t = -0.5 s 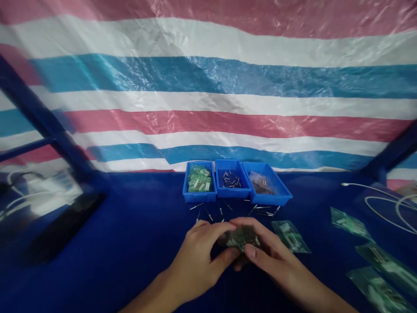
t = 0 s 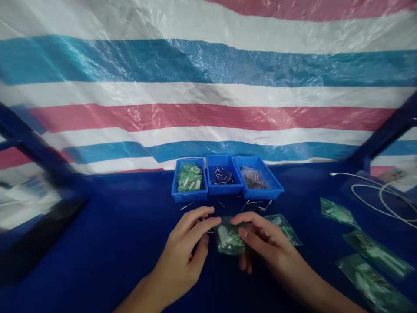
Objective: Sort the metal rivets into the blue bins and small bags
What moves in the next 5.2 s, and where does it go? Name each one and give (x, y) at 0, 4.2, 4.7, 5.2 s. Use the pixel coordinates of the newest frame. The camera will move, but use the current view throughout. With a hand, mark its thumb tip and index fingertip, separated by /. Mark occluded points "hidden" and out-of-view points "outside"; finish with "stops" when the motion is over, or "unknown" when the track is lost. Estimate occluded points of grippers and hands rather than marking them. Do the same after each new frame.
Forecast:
green bag of screws and anchors: (231, 237) (237, 218) (236, 217) (234, 223)
right hand: (238, 229)/(228, 228) (244, 227)/(263, 248) (242, 226)/(260, 245) (246, 226)/(256, 248)

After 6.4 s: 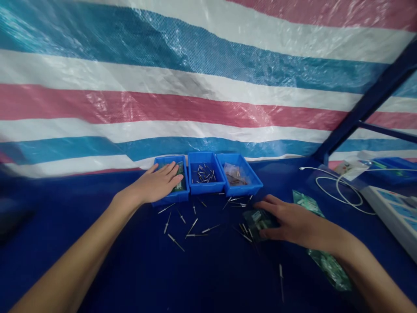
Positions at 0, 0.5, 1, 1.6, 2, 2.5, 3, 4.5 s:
green bag of screws and anchors: (259, 223) (273, 215) (221, 257) (211, 236) (208, 227) (210, 231) (213, 224) (214, 228)
left hand: (179, 178)/(181, 167) (182, 175)/(183, 158) (206, 245)/(225, 220) (207, 240)/(212, 209) (218, 247)/(220, 226) (205, 235)/(212, 223) (202, 232)/(213, 218) (204, 235)/(212, 227)
right hand: (262, 229)/(254, 208) (263, 229)/(267, 223) (206, 245)/(195, 214) (210, 231)/(209, 246) (216, 226)/(208, 203) (212, 231)/(208, 236) (218, 213)/(225, 233) (215, 235)/(208, 229)

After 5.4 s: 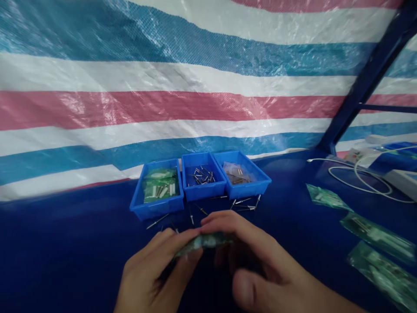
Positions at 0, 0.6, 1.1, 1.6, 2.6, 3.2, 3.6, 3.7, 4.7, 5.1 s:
green bag of screws and anchors: (205, 243) (211, 244) (206, 234) (207, 231) (160, 176) (162, 181) stops
green bag of screws and anchors: (384, 276) (384, 276) (384, 276) (384, 276) hidden (406, 305) (206, 262) (205, 273) (210, 260) (209, 260)
left hand: (198, 248)/(208, 236) (203, 251)/(213, 236) (189, 236)/(189, 211) (197, 239)/(203, 235) (155, 194)/(159, 193) (153, 191)/(158, 188) (239, 280)/(243, 284) (210, 248)/(216, 253) (207, 250)/(212, 266) (212, 254)/(213, 262)
right hand: (221, 274)/(201, 234) (218, 230)/(206, 215) (216, 230)/(227, 256) (223, 214)/(214, 237) (246, 189)/(240, 202) outside/(372, 295) (225, 303)/(176, 269) (193, 303)/(167, 242) (206, 253)/(206, 255) (213, 247)/(220, 265)

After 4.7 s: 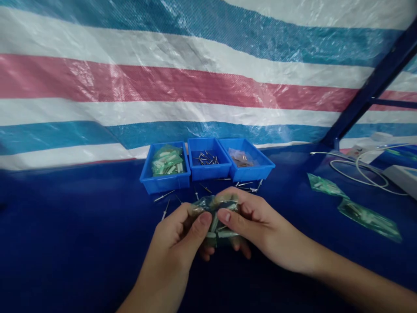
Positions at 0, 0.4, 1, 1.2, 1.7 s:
green bag of screws and anchors: (216, 219) (216, 218) (211, 216) (209, 218) (206, 219)
left hand: (214, 211)/(217, 226) (218, 214)/(218, 223) (210, 217)/(210, 208) (214, 218)/(208, 207) (217, 219)/(206, 205)
right hand: (214, 210)/(212, 216) (221, 205)/(225, 223) (219, 212)/(225, 224) (219, 215)/(225, 227) (216, 219)/(221, 234)

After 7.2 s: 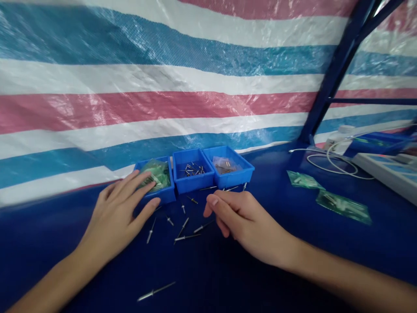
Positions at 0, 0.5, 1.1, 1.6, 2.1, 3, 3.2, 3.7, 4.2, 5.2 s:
green bag of screws and anchors: (304, 181) (306, 181) (320, 173) hidden (182, 287) (172, 260) (168, 277) (176, 289) (175, 310) (171, 290)
left hand: (155, 199)/(156, 185) (155, 202)/(156, 186) (191, 312)/(207, 270) (186, 294)/(194, 294) (163, 266)/(158, 221) (165, 271)/(181, 232) (170, 269)/(178, 249) (159, 270)/outside (158, 292)/(185, 275) (173, 269)/(182, 252)
right hand: (205, 198)/(207, 223) (292, 170)/(302, 169) (274, 140)/(266, 155) (192, 232)/(170, 255) (184, 236)/(182, 250) (186, 244)/(216, 268) (181, 254)/(205, 279) (181, 291)/(194, 297) (178, 274)/(190, 289) (178, 278)/(178, 239)

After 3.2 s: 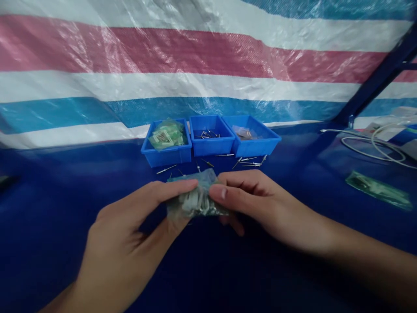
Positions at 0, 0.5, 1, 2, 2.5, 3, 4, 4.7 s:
green bag of screws and anchors: (197, 197) (205, 209) (208, 221) (205, 202) (209, 195) (204, 204) (203, 195) (205, 201)
left hand: (190, 202)/(200, 185) (181, 197)/(180, 240) (178, 218)/(211, 202) (192, 202)/(205, 188) (187, 190)/(198, 200) (194, 201)/(204, 181) (194, 197)/(190, 206) (200, 211)/(213, 188)
right hand: (204, 188)/(226, 216) (202, 219)/(213, 227) (204, 200)/(211, 219) (204, 204)/(199, 177) (207, 186)/(220, 207) (201, 186)/(196, 188) (209, 175)/(210, 195) (203, 190)/(218, 220)

